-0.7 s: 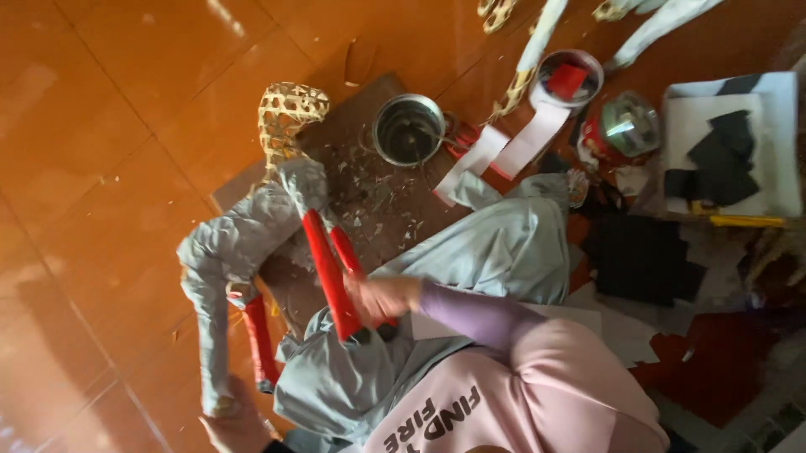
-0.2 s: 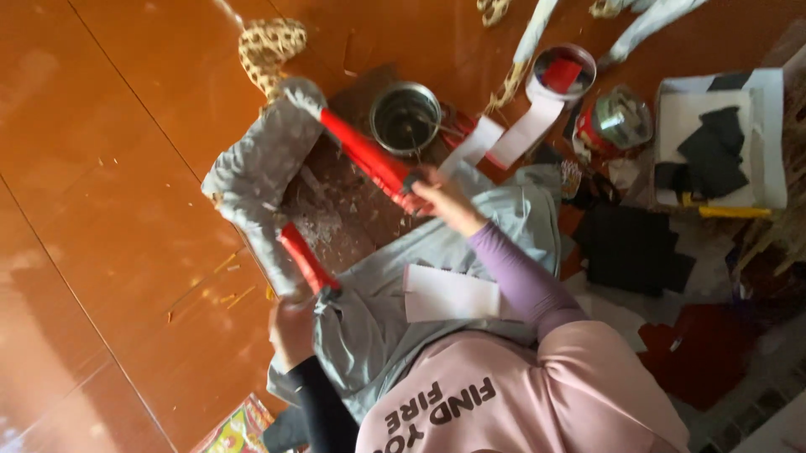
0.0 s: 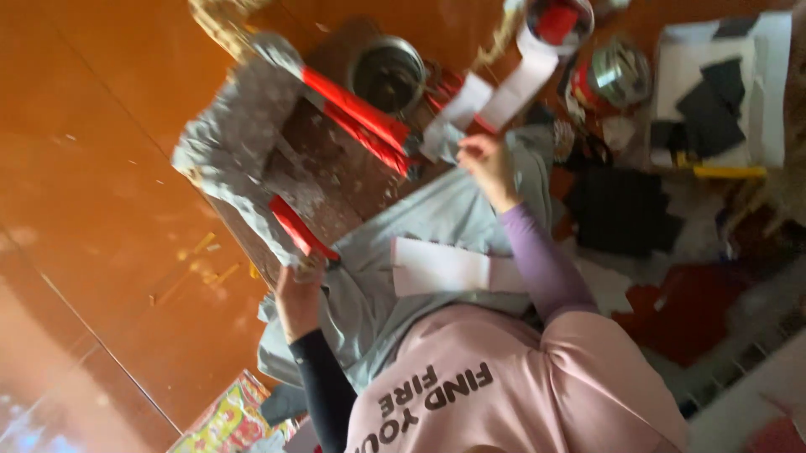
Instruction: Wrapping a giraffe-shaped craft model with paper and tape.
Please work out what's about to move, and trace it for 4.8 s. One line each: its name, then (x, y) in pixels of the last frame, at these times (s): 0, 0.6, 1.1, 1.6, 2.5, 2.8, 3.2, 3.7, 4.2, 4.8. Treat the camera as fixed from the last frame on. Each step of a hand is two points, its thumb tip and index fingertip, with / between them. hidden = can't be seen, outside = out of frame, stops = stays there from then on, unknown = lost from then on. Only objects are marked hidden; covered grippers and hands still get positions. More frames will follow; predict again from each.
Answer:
giraffe-shaped craft model: (246, 126) (306, 104) (304, 100) (285, 111) (265, 90) stops
curled black paper sheet: hidden hidden hidden hidden hidden hidden (628, 188) (372, 247) (385, 240) (365, 224)
flat black paper sheet: hidden hidden hidden hidden hidden hidden hidden (435, 236) (477, 254) (455, 285)
left hand: (286, 269)/(301, 257) (287, 265)/(303, 245) (290, 266)/(308, 254) (282, 270)/(292, 257) (261, 293)/(263, 284) (302, 272)/(311, 273) (396, 313)/(394, 303) (366, 264)/(352, 217) (363, 279)/(387, 249) (378, 250)/(382, 228)
right hand: (458, 154)/(460, 142) (605, 232)/(599, 236) (585, 235)/(593, 235) (589, 227)/(591, 228) (597, 181)/(616, 180) (646, 183)/(677, 187) (625, 178)/(658, 173) (390, 277)/(380, 260) (397, 262)/(393, 251) (444, 247)/(455, 189)

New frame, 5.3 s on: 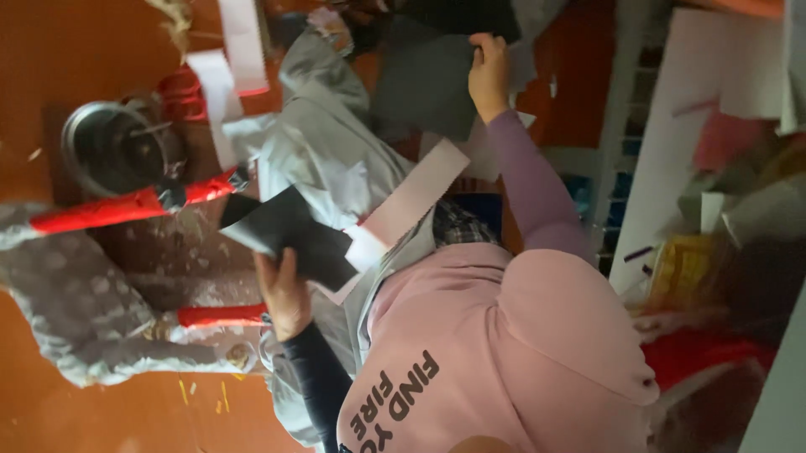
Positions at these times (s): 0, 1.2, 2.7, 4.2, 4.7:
curled black paper sheet: (287, 237) (253, 222) (238, 241) hidden (217, 289)
flat black paper sheet: (426, 82) (429, 33) stops
white paper sheet: hidden hidden hidden (191, 270) (277, 320)
left hand: (290, 250)/(273, 227) (264, 274)/(261, 272) (263, 289)/(262, 284) (226, 335)/(216, 320) (282, 357)/(268, 338)
right hand: (478, 49)/(473, 38) (725, 15)/(734, 4) outside (316, 358)/(293, 351) (319, 377)/(307, 378)

